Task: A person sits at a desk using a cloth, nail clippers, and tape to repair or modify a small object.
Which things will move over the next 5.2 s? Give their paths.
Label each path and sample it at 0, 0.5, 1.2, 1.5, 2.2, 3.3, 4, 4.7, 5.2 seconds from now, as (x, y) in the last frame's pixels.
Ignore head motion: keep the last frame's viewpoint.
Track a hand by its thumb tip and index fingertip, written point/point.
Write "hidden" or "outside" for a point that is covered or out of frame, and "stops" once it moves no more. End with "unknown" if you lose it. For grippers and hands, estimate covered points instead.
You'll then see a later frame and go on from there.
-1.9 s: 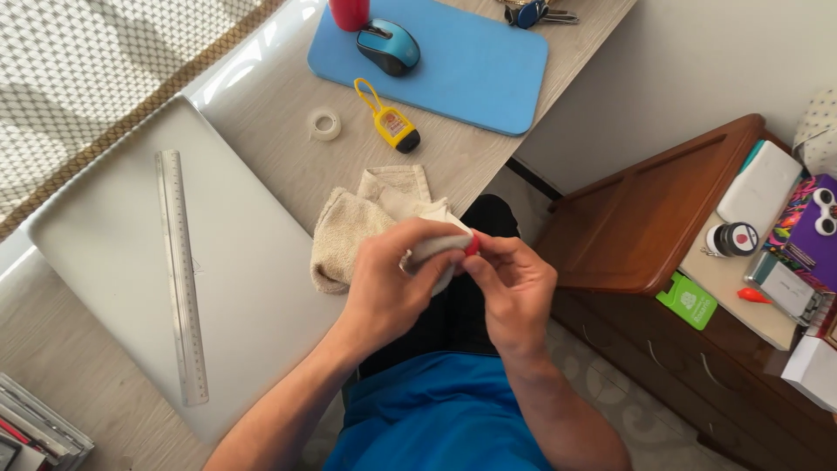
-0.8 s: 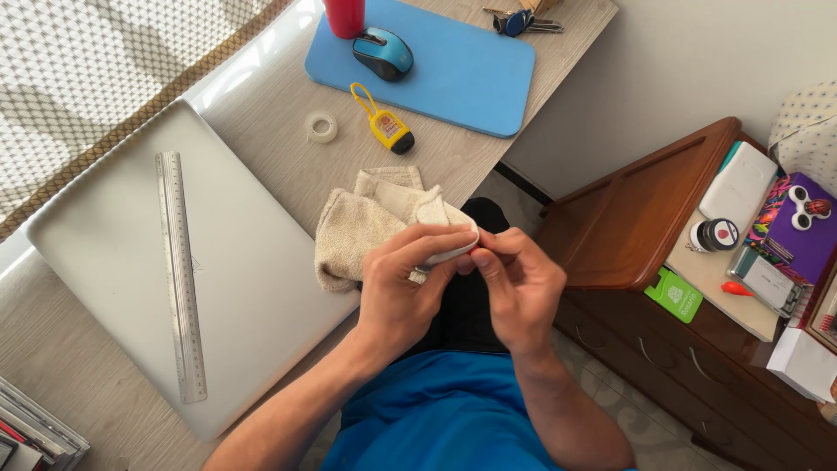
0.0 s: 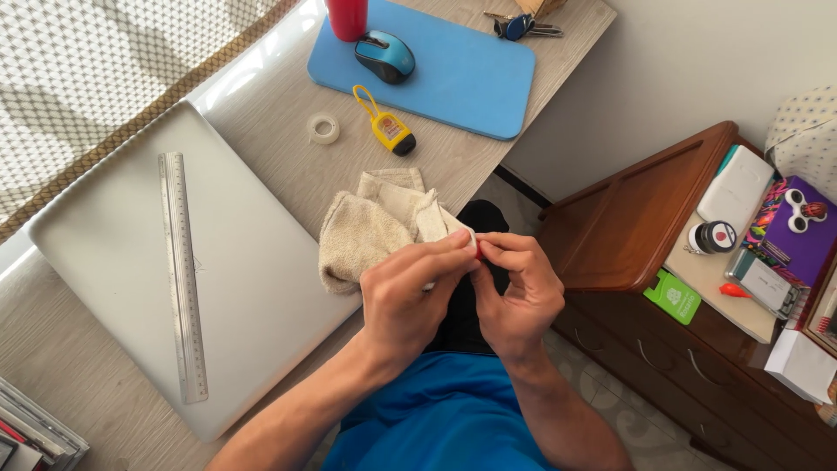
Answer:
small red round object with white tip: (479, 250) (480, 246) (476, 244) (475, 243) (474, 242) (473, 251) (465, 243) (466, 234) (460, 241)
left hand: (471, 254)/(480, 252) (468, 249)/(465, 244) (469, 251)/(482, 228) (472, 255)/(495, 248) (479, 259)/(476, 223) (469, 257)/(473, 242) (460, 252)/(444, 234) (444, 238)/(440, 229) (450, 238)/(468, 216)
right hand: (464, 252)/(478, 243) (475, 252)/(486, 237) (472, 252)/(488, 242) (475, 250)/(487, 243) (476, 253)/(481, 226) (481, 257)/(473, 242) (456, 258)/(470, 232) (455, 245)/(471, 224) (453, 247)/(469, 223)

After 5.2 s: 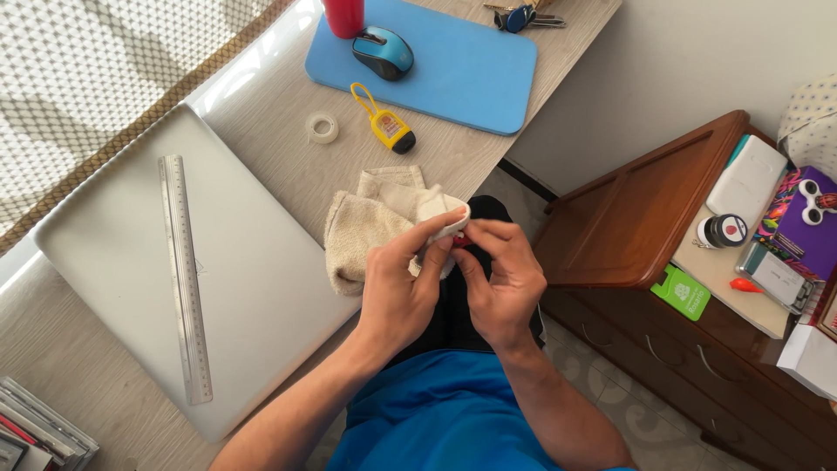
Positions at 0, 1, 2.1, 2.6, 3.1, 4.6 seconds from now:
cream cloth: (385, 220) (386, 218) (386, 212) (392, 208) (397, 204) (385, 220)
small red round object with white tip: (462, 239) (458, 233) (830, 310) (755, 299) stops
bunch of keys with blue fob: (514, 18) (514, 18) (514, 18) (514, 18) (514, 18) outside
left hand: (451, 237)/(469, 215) (458, 236)/(454, 211) (416, 238)/(413, 230) unknown
right hand: (455, 246)/(470, 221) (450, 244)/(466, 223) (820, 313)/outside (747, 302)/(772, 289) (809, 292)/(820, 294) (514, 6)/outside

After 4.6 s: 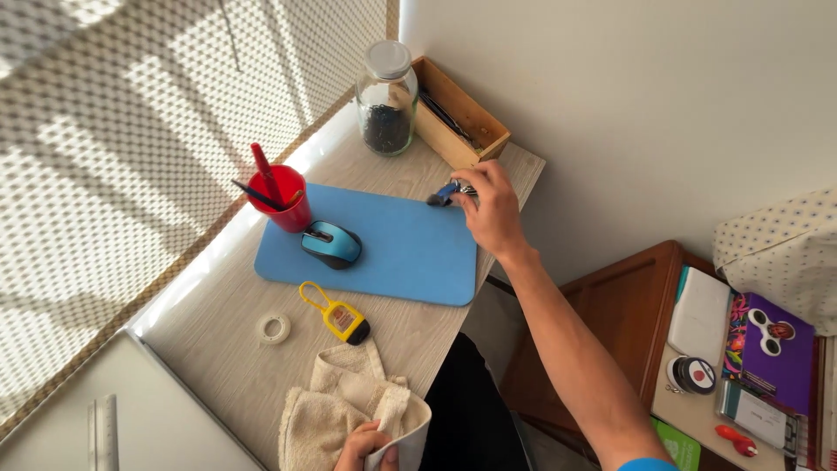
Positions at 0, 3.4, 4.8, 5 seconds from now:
cream cloth: (351, 409) (331, 382) (344, 409) (331, 410)
blue and silver nail clipper: (484, 195) (484, 195) (474, 220) (462, 294)
left hand: (390, 444)/(390, 448) (337, 402)/(326, 398) (385, 448)/(370, 431) (360, 432)/(354, 423)
right hand: (452, 193)/(454, 176) outside (477, 224)/(476, 219) (472, 300)/(470, 289)

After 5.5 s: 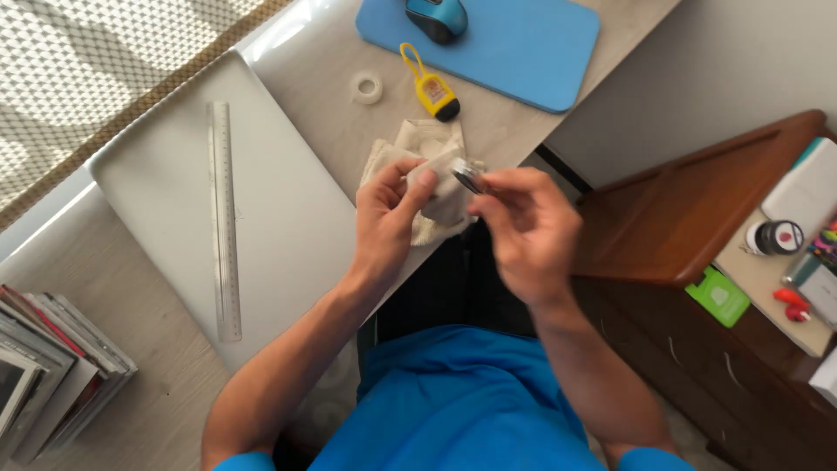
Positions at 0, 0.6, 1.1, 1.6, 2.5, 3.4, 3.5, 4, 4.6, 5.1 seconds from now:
blue and silver nail clipper: (468, 179) (457, 196) (472, 215) (482, 208) (493, 218) (454, 238) (455, 239) (473, 245) (462, 214) (459, 218)
left hand: (433, 170)/(441, 163) (468, 206)/(458, 170) (473, 210)/(481, 198) (483, 218)/(474, 190) (478, 225)/(484, 217) (455, 183)/(456, 176) (473, 199)/(474, 190) (423, 175)/(441, 179) (472, 215)/(455, 197) (463, 213)/(420, 206)
right hand: (477, 194)/(486, 178) (458, 210)/(456, 203) (483, 214)/(500, 187) (462, 223)/(474, 221) (477, 225)/(477, 208) (523, 261)/(473, 229) (454, 261)/(457, 243) (468, 224)/(467, 240) (463, 234)/(469, 248) (462, 242)/(468, 256)

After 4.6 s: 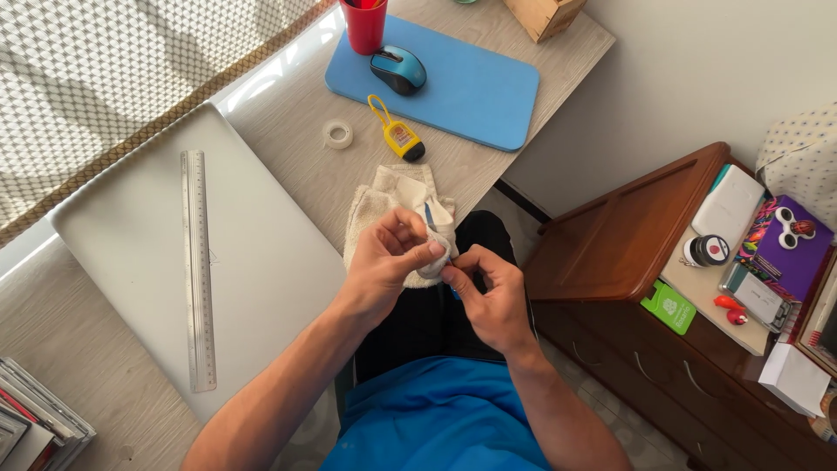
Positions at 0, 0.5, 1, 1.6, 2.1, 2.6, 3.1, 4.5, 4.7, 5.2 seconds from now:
blue and silver nail clipper: (439, 249) (436, 253) (452, 251) (438, 263) (433, 235) (444, 230) (423, 234) (424, 230) (419, 241) (423, 228)
left hand: (448, 249)/(431, 234) (440, 247)/(399, 243) (425, 244)/(393, 244) (423, 231)/(372, 240) (445, 240)/(428, 220) (425, 222)/(421, 220) (433, 228)/(415, 220) (437, 233)/(441, 234) (417, 223)/(420, 227) (436, 227)/(440, 230)
right hand: (441, 267)/(447, 280) (441, 275)/(447, 288) (462, 267)/(459, 273) (445, 276)/(446, 285) (437, 254)/(435, 263) (444, 237)/(446, 250) (433, 242)/(426, 248) (430, 256)/(432, 261) (420, 256)/(420, 257) (431, 251)/(438, 259)

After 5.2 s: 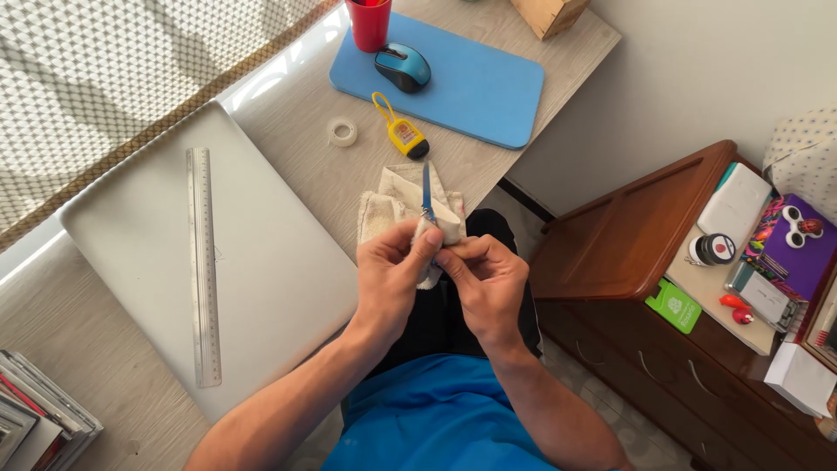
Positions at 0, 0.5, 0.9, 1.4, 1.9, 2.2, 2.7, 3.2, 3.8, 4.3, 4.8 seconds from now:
cream cloth: (408, 212) (410, 213) (411, 221) (432, 238) (434, 230) (435, 228) (434, 227) (429, 240) (372, 224) stops
blue and silver nail clipper: (429, 225) (435, 237) (467, 239) (473, 248) (485, 234) (484, 229) (494, 227) (506, 213) (483, 213) (413, 221) (433, 236)
left hand: (442, 224)/(446, 227) (436, 233)/(438, 241) (469, 261)/(471, 247) (463, 279)/(471, 273) (468, 264)/(466, 246) (458, 249)/(454, 250) (458, 255)/(452, 251) (431, 237)/(419, 238) (473, 257)/(477, 241) (420, 215)/(421, 207) (447, 241)/(443, 239)
right hand: (436, 248)/(444, 256) (466, 237)/(473, 223) (476, 208)/(471, 217) (489, 221)/(474, 230) (513, 202)/(498, 214) (519, 201)/(504, 210) (550, 196)/(531, 200) (581, 193)/(566, 193) (549, 205)/(532, 200) (472, 244)/(476, 228) (420, 270)/(442, 250)

